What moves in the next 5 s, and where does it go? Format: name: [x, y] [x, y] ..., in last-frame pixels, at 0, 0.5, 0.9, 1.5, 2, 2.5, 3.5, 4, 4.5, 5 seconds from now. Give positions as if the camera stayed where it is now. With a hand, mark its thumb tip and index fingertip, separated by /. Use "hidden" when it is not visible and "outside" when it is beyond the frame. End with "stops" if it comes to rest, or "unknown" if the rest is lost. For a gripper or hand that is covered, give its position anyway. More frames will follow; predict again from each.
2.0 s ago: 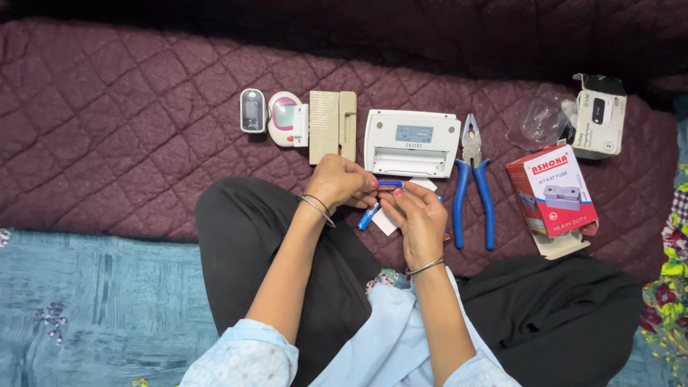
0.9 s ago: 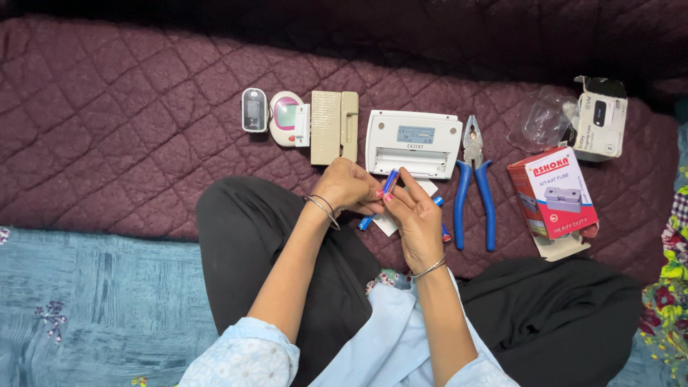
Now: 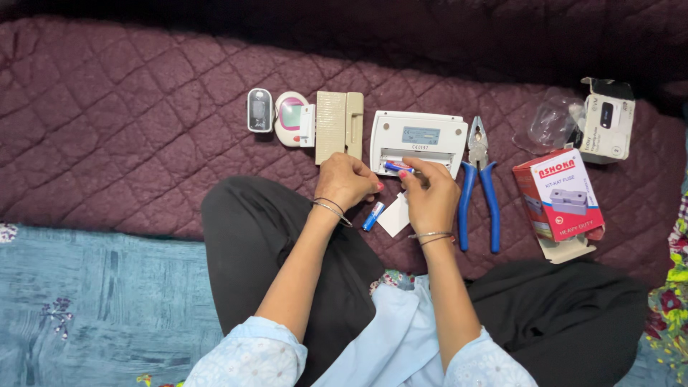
light blue and white AA battery: [435, 208] [435, 208] [435, 208] [435, 208] [435, 208] [435, 208] [435, 208] [429, 214] [422, 217] [421, 194]
left hand: [377, 185]/[374, 186] [380, 174]/[376, 175] [377, 169]/[376, 163] [379, 170]/[381, 161] [385, 174]/[388, 161] [383, 169]/[387, 162] [380, 167]/[387, 160] [378, 168]/[387, 161] [380, 168]/[387, 160] [401, 173]/[402, 164]
right hand: [404, 175]/[407, 159] [409, 169]/[412, 164] [409, 170]/[413, 164] [410, 172]/[412, 165] [410, 178]/[425, 163] [432, 184]/[445, 165] [437, 219]/[436, 187] [429, 221]/[437, 195] [417, 219]/[420, 203] [425, 191]/[428, 179]

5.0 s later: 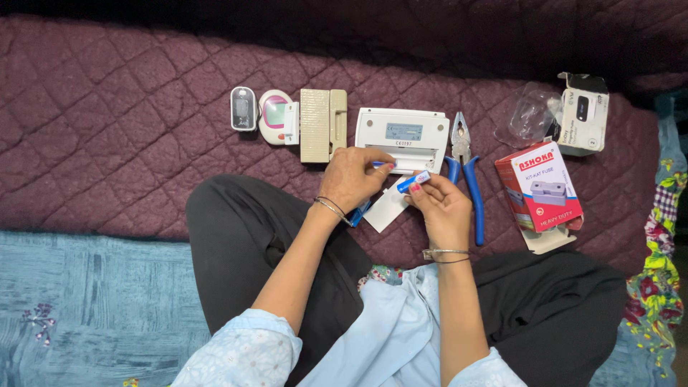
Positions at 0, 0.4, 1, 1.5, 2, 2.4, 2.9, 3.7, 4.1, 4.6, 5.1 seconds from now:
light blue and white AA battery: [413, 183] [421, 175] [411, 166] [397, 198] [392, 215] [377, 259] [377, 233] [377, 193] [382, 187] hidden hidden
dark blue AA battery: hidden hidden hidden [432, 217] [432, 213] [420, 197] [417, 190] [417, 184] [411, 181] stops
left hand: [391, 167]/[392, 159] [401, 179]/[414, 169] [395, 163]/[399, 153] [387, 189]/[390, 183] [384, 193]/[391, 185] [385, 266]/[393, 244] [390, 254]/[392, 252] [381, 203]/[372, 191] [387, 199]/[384, 183] [396, 186]/[395, 174] [393, 189]/[396, 173]
right hand: [415, 185]/[417, 173] [431, 179]/[427, 166] [438, 179]/[432, 169] [441, 211]/[438, 198] [423, 216]/[431, 202] [430, 195]/[434, 185] [430, 191]/[431, 182] [434, 187]/[431, 181] [426, 190]/[426, 178] [421, 192]/[423, 177] [420, 190]/[423, 176]

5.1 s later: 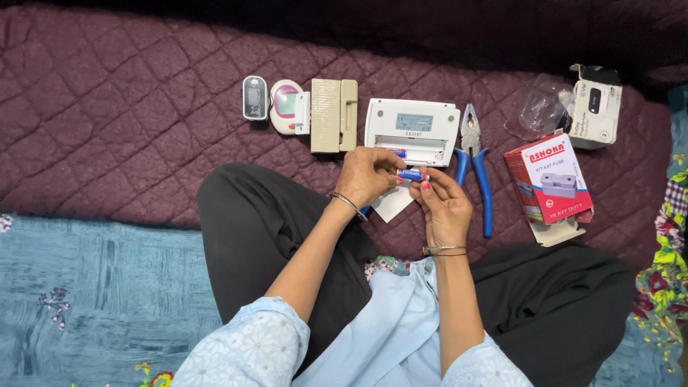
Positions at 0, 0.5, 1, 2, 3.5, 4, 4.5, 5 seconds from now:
left hand: [398, 182]/[401, 166] [396, 177]/[400, 161] [395, 172]/[406, 156] [409, 189]/[421, 170] [404, 168]/[412, 164] [403, 176]/[412, 163] stops
right hand: [425, 184]/[428, 170] [426, 185]/[427, 172] [426, 188]/[423, 179] [435, 181]/[437, 179] [440, 179]/[433, 170] [439, 180]/[438, 170] [432, 185]/[437, 172] [430, 185]/[436, 172]

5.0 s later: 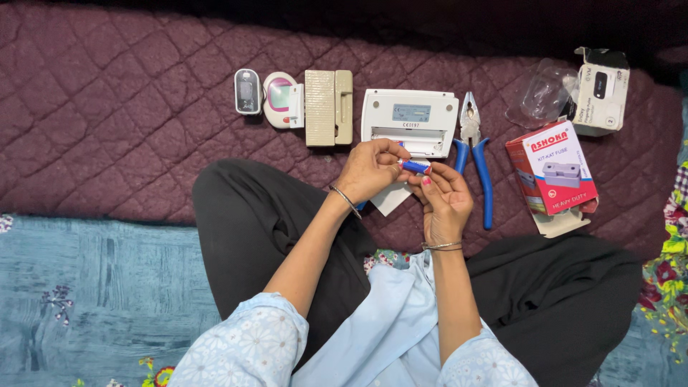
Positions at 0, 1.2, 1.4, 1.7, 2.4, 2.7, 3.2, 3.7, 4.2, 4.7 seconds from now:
dark blue AA battery: [415, 167] [421, 164] [423, 159] [426, 154] [412, 149] [417, 146] [419, 149] stops
left hand: [397, 170]/[406, 158] [400, 170]/[402, 161] [396, 163]/[396, 156] [394, 151]/[393, 141] [399, 158]/[405, 143] [402, 154]/[406, 140] [406, 155]/[408, 142] [406, 156]/[410, 143] [408, 154]/[396, 108] [412, 164]/[411, 118]
right hand: [427, 179]/[432, 166] [435, 164]/[436, 164] [438, 161]/[441, 162] [438, 159]/[442, 162] [434, 162]/[442, 158] [433, 163]/[448, 157] [431, 163]/[448, 157] [428, 164]/[446, 154] [424, 165]/[443, 151] [422, 168]/[443, 153]

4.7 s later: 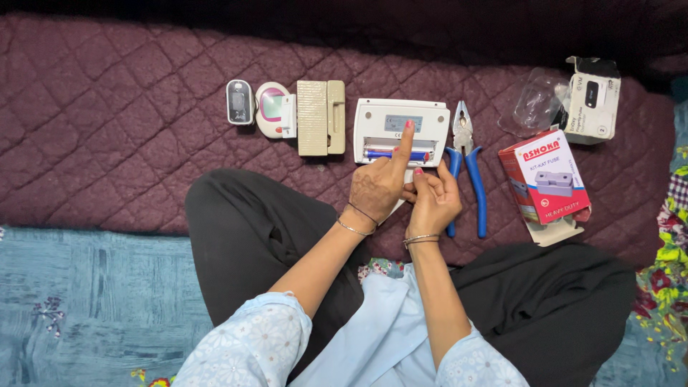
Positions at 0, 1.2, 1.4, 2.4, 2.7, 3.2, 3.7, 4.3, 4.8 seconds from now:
light blue and white AA battery: hidden hidden hidden hidden [369, 170] [363, 174] [376, 167] [382, 166] [385, 163]
left hand: [407, 169]/[406, 125] [403, 179]/[406, 133] [391, 162]/[381, 118] [374, 151]/[376, 137] [362, 155]/[365, 152] [350, 181]/[350, 172] [366, 171]/[361, 161] [370, 169]/[370, 155] [368, 165]/[371, 154]
right hand: [417, 173]/[437, 158] [415, 161]/[433, 158] [411, 157]/[431, 157] [426, 163]/[427, 155] [424, 168]/[436, 161] [406, 169]/[399, 168] [380, 180]/[392, 164] [393, 172]/[397, 164] [393, 173]/[399, 162]

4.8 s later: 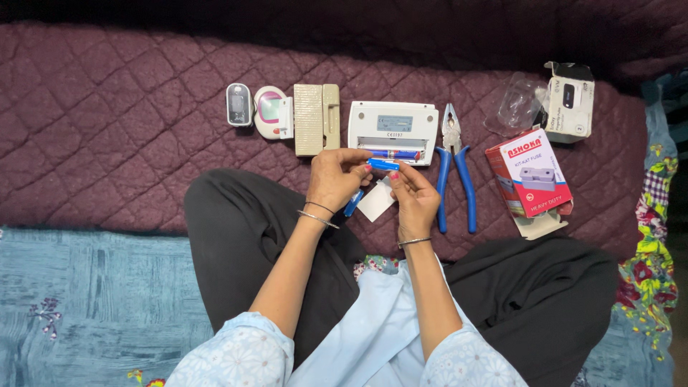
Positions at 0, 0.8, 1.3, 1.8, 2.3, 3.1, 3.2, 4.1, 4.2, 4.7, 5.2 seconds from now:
left hand: [366, 167]/[368, 156] [363, 166]/[364, 151] [363, 166]/[364, 153] [363, 166]/[364, 153] [363, 165]/[364, 153] [363, 166]/[363, 152] [364, 166]/[364, 152] [360, 173]/[362, 161] [356, 172]/[356, 164] [366, 182]/[361, 173] [366, 178]/[364, 172]

